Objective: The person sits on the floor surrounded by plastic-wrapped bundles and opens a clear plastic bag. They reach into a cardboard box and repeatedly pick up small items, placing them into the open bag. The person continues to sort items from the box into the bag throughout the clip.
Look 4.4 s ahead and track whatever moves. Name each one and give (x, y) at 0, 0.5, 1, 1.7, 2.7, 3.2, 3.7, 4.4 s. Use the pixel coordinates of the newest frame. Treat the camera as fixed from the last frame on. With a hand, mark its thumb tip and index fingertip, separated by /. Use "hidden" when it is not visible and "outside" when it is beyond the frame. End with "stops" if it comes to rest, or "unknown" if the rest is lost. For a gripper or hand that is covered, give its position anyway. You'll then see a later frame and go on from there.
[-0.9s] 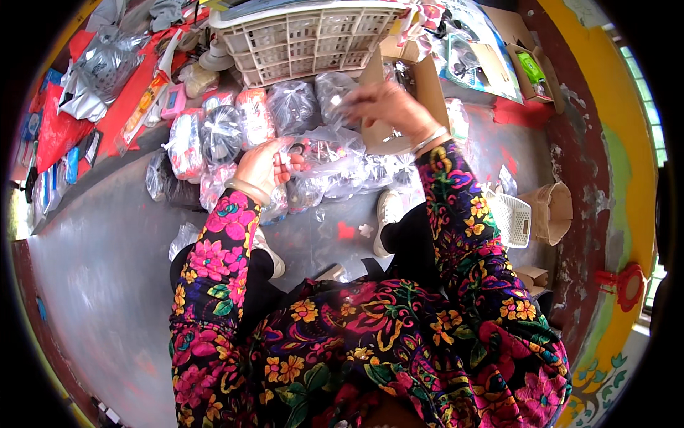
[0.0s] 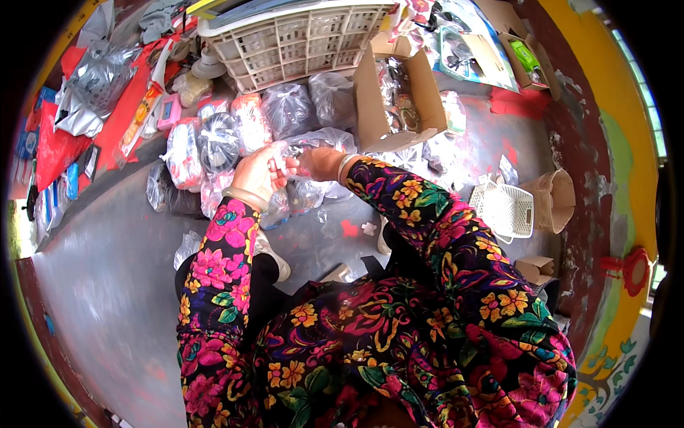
small wrapped eyeglasses: hidden hidden (393, 118) (398, 115) (306, 153) (320, 152) hidden hidden
right hand: (304, 171)/(308, 166) (410, 92)/(402, 88) (405, 116)/(400, 109) (409, 115)/(407, 104) (320, 151)/(321, 153) (343, 148)/(344, 148) (339, 162)/(331, 159) (405, 94)/(402, 90)

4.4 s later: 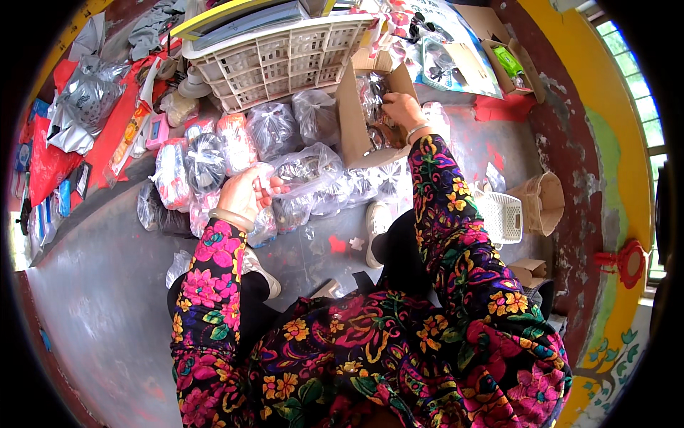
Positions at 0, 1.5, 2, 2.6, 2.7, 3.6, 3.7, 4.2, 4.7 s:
clear plastic bag: (306, 172) (289, 177) (292, 182) (304, 170) (305, 169) (302, 171) (302, 171) (295, 180) (289, 180)
small wrapped eyeglasses: (377, 108) (286, 167) (282, 169) hidden hidden hidden hidden hidden hidden
dark red-framed wrapped eyeglasses: hidden hidden hidden (373, 111) (374, 110) (376, 78) (365, 81) (283, 172) (282, 174)
right hand: (387, 108)/(384, 103) (310, 165)/(303, 164) (294, 163)/(292, 164) (375, 97)/(374, 95) (370, 99)/(371, 97) (395, 72)/(389, 70) (390, 74)/(384, 71) (294, 171)/(291, 168) (287, 170)/(286, 172)

